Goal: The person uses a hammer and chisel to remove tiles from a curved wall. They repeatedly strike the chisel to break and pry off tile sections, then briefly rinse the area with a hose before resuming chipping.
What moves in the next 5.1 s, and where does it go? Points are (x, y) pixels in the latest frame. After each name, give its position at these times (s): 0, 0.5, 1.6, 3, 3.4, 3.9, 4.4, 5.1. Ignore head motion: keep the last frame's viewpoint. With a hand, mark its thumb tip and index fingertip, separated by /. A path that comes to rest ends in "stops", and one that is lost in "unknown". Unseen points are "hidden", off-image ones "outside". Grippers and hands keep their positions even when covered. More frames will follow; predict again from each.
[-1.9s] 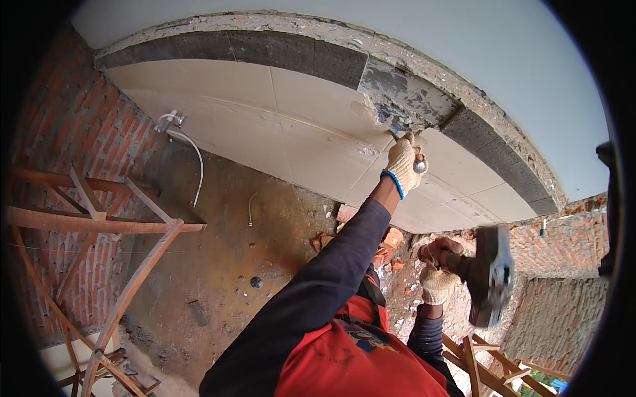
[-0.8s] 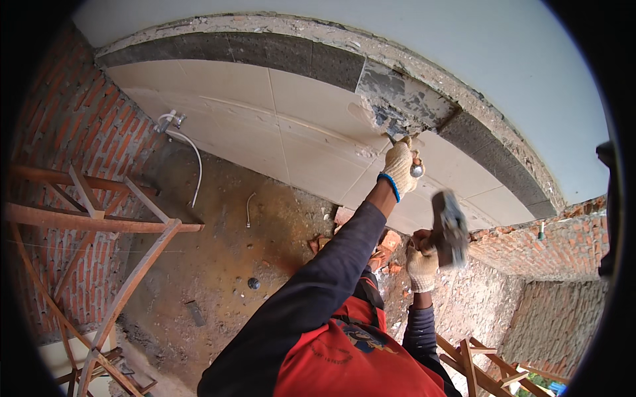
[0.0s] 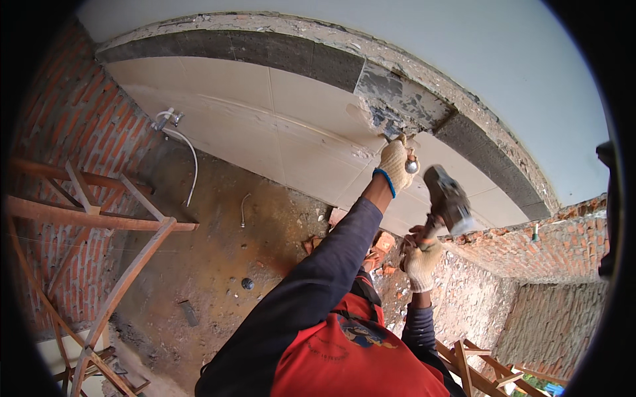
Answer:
short-handled sledgehammer: (445, 205) (462, 223) (475, 271) (477, 273) (475, 229) (479, 225) (455, 209) (462, 301)
left hand: (409, 147)/(403, 141) (403, 141)/(405, 138) (407, 154)/(406, 148) (405, 148)/(410, 148) (410, 153)/(414, 148) (409, 146)/(416, 146) (406, 146)/(416, 147) (406, 155)/(405, 148)
right hand: (410, 241)/(412, 235) (421, 244)/(426, 235) (424, 251)/(435, 245) (433, 259)/(440, 249) (425, 253)/(431, 242) (425, 253)/(434, 238) (412, 251)/(420, 235) (420, 252)/(423, 247)

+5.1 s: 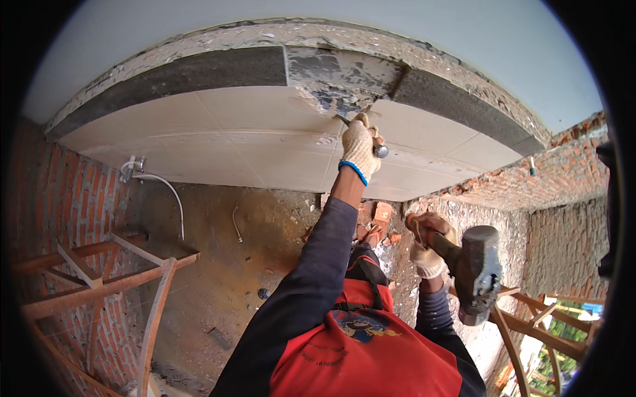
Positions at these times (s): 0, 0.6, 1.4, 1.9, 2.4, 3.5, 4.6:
short-handled sledgehammer: (470, 269) (415, 248) (398, 287) (399, 279) (400, 271) (465, 227) (545, 250)
steel chisel: (368, 140) (336, 142) (297, 248) (284, 271) (352, 154) (369, 128) (369, 131)
left hand: (369, 128)/(366, 122) (334, 112)/(336, 127) (307, 257)/(305, 263) (294, 279)/(294, 284) (344, 138)/(358, 145) (359, 111)/(359, 115) (365, 119)/(360, 118)
right hand: (413, 229)/(415, 223) (401, 260)/(404, 251) (397, 298)/(392, 305) (396, 299)/(394, 305) (400, 293)/(399, 296) (419, 230)/(426, 223) (475, 215)/(476, 214)

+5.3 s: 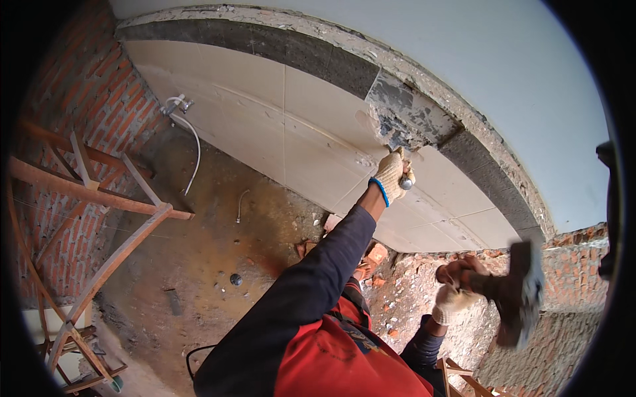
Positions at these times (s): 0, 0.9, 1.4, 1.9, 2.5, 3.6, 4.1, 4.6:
short-handled sledgehammer: (509, 291) (467, 352) (450, 241) (416, 275) (443, 272) (409, 259) (408, 275) (399, 272)
steel chisel: (401, 172) (405, 174) (394, 172) (398, 183) (396, 176) (372, 177) (396, 180) (383, 172)
left hand: (405, 160)/(399, 159) (406, 161)/(405, 154) (395, 157)/(397, 163) (402, 169)/(403, 178) (399, 155)/(401, 164) (375, 159)/(375, 169) (401, 162)/(402, 173) (388, 148)/(390, 163)
right hand: (456, 269)/(463, 261) (456, 278)/(456, 280) (412, 273)/(418, 266) (387, 312)/(390, 305) (402, 292)/(405, 291) (380, 294)/(382, 291) (376, 309)/(380, 305) (381, 280)/(388, 273)

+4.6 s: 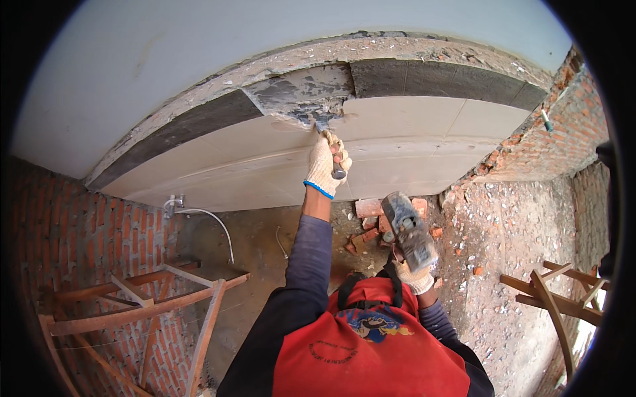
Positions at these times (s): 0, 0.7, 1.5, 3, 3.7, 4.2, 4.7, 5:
short-handled sledgehammer: (408, 233) (367, 195) (414, 283) (375, 245) (360, 183) (368, 198) (367, 189) (416, 242)
left hand: (323, 130)/(331, 142) (332, 130)/(337, 142) stops
right hand: (394, 251)/(398, 240) (383, 213)/(384, 213) (387, 240)/(388, 235) (392, 262)/(391, 252) (376, 216)/(372, 211) (381, 216)/(386, 214) (379, 208)/(377, 205) (392, 230)/(396, 223)

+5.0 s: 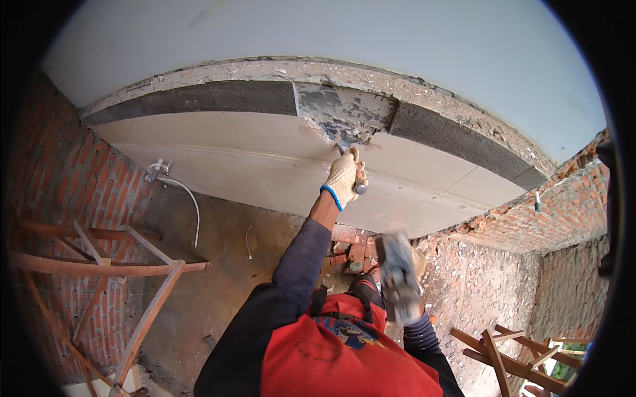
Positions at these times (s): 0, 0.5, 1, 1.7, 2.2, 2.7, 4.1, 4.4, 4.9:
short-handled sledgehammer: (399, 277) (384, 230) (385, 262) (392, 284) (396, 297) (399, 307) (375, 212) (416, 290) (437, 290)
steel chisel: (354, 172) (351, 172) (328, 204) (302, 282) (342, 188) (347, 177) (349, 162) (354, 169) (354, 167)
left hand: (354, 153)/(356, 157) (353, 152)/(355, 156) (333, 195)/(336, 205) (311, 282)/(308, 286) (345, 194)/(345, 205) (350, 172)/(357, 182) (352, 155)/(355, 151) stops
right hand: (380, 261)/(385, 255) (383, 254)/(380, 243) (390, 296)/(392, 296) (387, 328)/(386, 333) (395, 320)/(396, 324) (395, 330)/(391, 333) (372, 254)/(375, 249) (386, 250)/(389, 247) (392, 249)/(394, 244)

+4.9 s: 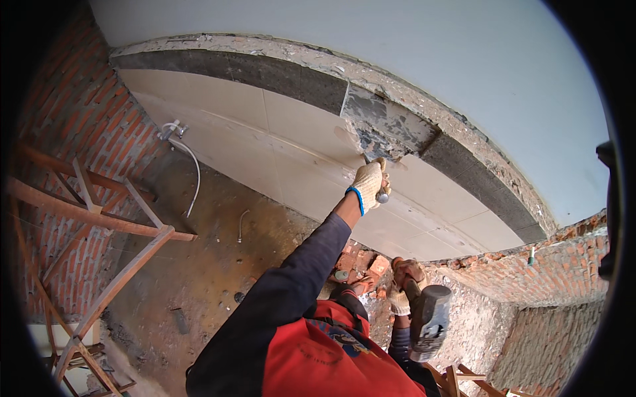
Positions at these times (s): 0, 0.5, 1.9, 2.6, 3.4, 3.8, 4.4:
short-handled sledgehammer: (425, 316) (428, 318) (436, 279) (338, 253) (381, 229) (454, 328) (450, 330)
steel chisel: (377, 180) (377, 181) (368, 187) (357, 172) (373, 174) (377, 184) (382, 183)
left hand: (379, 168)/(385, 162) (380, 167)/(385, 165) (366, 156)/(371, 165) (367, 149)/(361, 158) (377, 158)/(378, 169) stops
right hand: (393, 267)/(395, 263) (413, 280)/(405, 273) (391, 280)/(398, 269) (369, 273)/(377, 262) (382, 256)/(383, 250) (404, 285)/(412, 277) (402, 272)/(410, 269)

